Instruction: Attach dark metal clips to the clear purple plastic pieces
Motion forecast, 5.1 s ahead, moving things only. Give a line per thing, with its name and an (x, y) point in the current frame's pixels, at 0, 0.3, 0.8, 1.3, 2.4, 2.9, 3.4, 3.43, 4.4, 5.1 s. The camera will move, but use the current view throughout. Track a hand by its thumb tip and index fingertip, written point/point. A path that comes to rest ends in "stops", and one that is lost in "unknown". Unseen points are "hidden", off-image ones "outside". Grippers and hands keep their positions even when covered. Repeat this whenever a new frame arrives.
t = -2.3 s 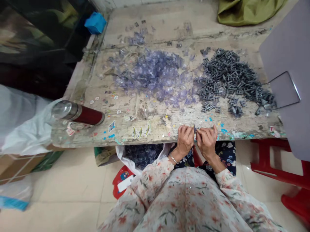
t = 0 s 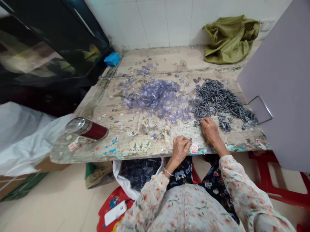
dark metal clip: (197, 124) (198, 125) (191, 141) (192, 142) (189, 143) (189, 143) (189, 144) (189, 144) (190, 146) (190, 143)
right hand: (202, 124)/(199, 123) (201, 127)/(199, 125) (194, 145)/(191, 143) (195, 146)/(192, 144) (191, 149)/(188, 147) (190, 148)/(189, 147) (190, 148)/(189, 146) (190, 148)/(189, 144) (191, 149)/(189, 147) (194, 147)/(189, 142)

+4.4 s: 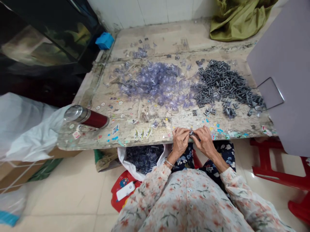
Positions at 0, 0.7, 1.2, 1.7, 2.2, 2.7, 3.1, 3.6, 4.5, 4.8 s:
clear purple plastic piece: (191, 133) (191, 129) (192, 132) (193, 133) (177, 126) (155, 125) stops
dark metal clip: (191, 133) (192, 129) (193, 133) (193, 134) (177, 126) (156, 125) stops
clear purple plastic piece: hidden hidden hidden hidden hidden hidden (188, 121) (190, 129) (186, 127) (187, 128)
dark metal clip: (195, 113) (195, 113) (195, 113) (195, 113) (195, 113) (195, 113) (195, 113) (195, 113) (191, 124) (192, 127)
left hand: (189, 134)/(193, 134) (189, 132)/(193, 132) (191, 134)/(194, 134) (191, 135)/(193, 137) (175, 130)/(177, 129) (155, 129)/(153, 121) (178, 127)/(178, 119) (190, 132)/(191, 134) (186, 127)/(188, 130) (187, 127)/(187, 131)
right hand: (192, 136)/(191, 134) (196, 134)/(190, 129) (196, 134)/(194, 132) (195, 135)/(193, 133) (194, 131)/(192, 130) (192, 107)/(192, 106) (190, 120)/(189, 122) (194, 125)/(192, 125) (193, 126)/(190, 124) (194, 129)/(191, 127)

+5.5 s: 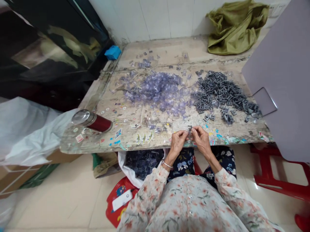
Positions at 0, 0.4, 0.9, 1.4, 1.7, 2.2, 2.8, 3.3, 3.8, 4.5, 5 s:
clear purple plastic piece: (188, 132) (190, 134) (190, 134) (191, 134) (191, 133) (191, 134) (191, 135) stops
dark metal clip: (190, 129) (190, 130) (191, 131) (194, 129) (193, 133) (192, 134) (192, 135) stops
left hand: (189, 131)/(189, 135) (191, 134)/(189, 136) (190, 133)/(190, 135) (191, 134)/(190, 136) (192, 134)/(190, 136) (191, 134)/(190, 137) (191, 135)/(192, 138) (190, 136)/(193, 138) stops
right hand: (192, 130)/(191, 131) (192, 130)/(192, 133) (193, 131)/(192, 132) (195, 132)/(194, 132) (195, 135)/(194, 135) (195, 140)/(191, 137) (194, 141)/(190, 138) (193, 140)/(191, 138) (193, 142)/(193, 135) (193, 142)/(191, 137) (193, 141)/(191, 138)

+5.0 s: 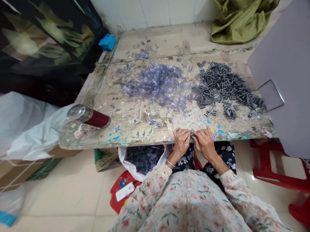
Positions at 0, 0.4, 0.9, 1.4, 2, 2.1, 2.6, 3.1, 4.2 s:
clear purple plastic piece: (192, 133) (193, 131) (193, 130) (193, 131) (194, 132) (188, 129) (165, 124) stops
dark metal clip: (192, 133) (194, 131) (194, 130) (193, 131) (194, 132) (188, 129) (165, 124) stops
clear purple plastic piece: hidden hidden hidden hidden hidden hidden (186, 112) (189, 124) (197, 130)
left hand: (190, 135)/(194, 135) (192, 133)/(195, 133) (192, 133)/(195, 132) (192, 134)/(195, 132) (190, 135)/(194, 131) (184, 134)/(188, 129) (163, 131)/(165, 122) (183, 131)/(185, 122) (198, 136)/(199, 136)
right hand: (194, 137)/(192, 134) (197, 136)/(193, 131) (198, 133)/(196, 131) (195, 133)/(194, 133) (196, 135)/(194, 132) (197, 135)/(195, 132) (188, 114)/(187, 111) (192, 125)/(189, 124) (201, 132)/(196, 132)

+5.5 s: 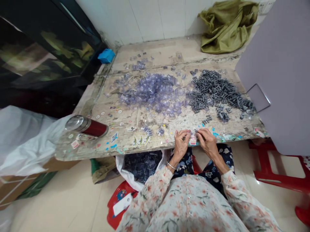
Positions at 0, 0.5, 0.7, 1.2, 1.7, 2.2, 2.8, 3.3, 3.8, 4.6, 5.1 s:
dark metal clip: (196, 131) (192, 135) (191, 135) (192, 132) (190, 132) (191, 135) (192, 134) (191, 134) (190, 134) (192, 136) (193, 136)
right hand: (199, 134)/(195, 131) (194, 140)/(190, 137) (193, 139)/(190, 138) (193, 135)/(193, 137) (191, 135)/(193, 138) (195, 139)/(190, 139) (194, 139)/(191, 136) (194, 140)/(189, 136) (193, 140)/(188, 137) (194, 138)/(193, 131) (194, 140)/(192, 135)

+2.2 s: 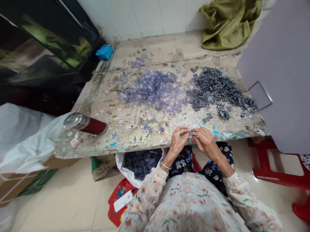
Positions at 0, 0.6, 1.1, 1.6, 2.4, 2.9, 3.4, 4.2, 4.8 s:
right hand: (195, 138)/(191, 137) (194, 138)/(191, 135) (194, 138)/(190, 134) (193, 138)/(189, 135) (194, 136)/(193, 129) (194, 138)/(192, 133) (195, 139)/(194, 136) (195, 139)/(193, 136) (194, 139)/(190, 134)

